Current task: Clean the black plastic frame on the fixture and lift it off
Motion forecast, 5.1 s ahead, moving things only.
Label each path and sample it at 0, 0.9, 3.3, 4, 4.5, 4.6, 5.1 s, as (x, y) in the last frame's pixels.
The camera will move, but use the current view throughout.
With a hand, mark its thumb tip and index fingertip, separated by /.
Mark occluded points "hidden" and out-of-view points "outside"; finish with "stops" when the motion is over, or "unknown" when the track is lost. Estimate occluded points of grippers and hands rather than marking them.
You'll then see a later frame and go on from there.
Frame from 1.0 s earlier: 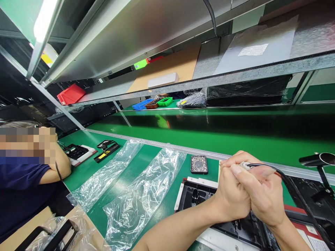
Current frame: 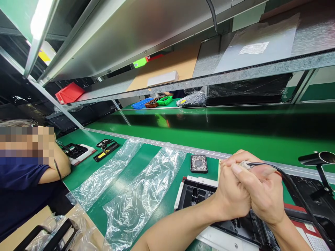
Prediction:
right hand: (234, 164)/(225, 167) (234, 163)/(224, 165) (235, 164)/(229, 174) (235, 164)/(229, 176) (234, 165)/(229, 174) (235, 165)/(228, 173) (235, 165)/(227, 168)

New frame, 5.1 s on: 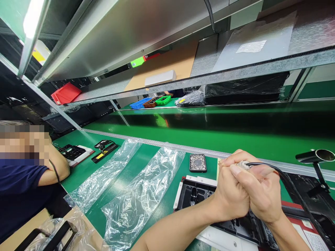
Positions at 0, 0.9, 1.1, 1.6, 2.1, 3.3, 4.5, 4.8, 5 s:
right hand: (233, 164)/(225, 167) (234, 166)/(226, 168) (233, 164)/(226, 169) (234, 166)/(227, 171) (233, 165)/(226, 169) (234, 166)/(226, 170) (235, 167)/(226, 170) (235, 168)/(228, 175) (234, 167)/(226, 171)

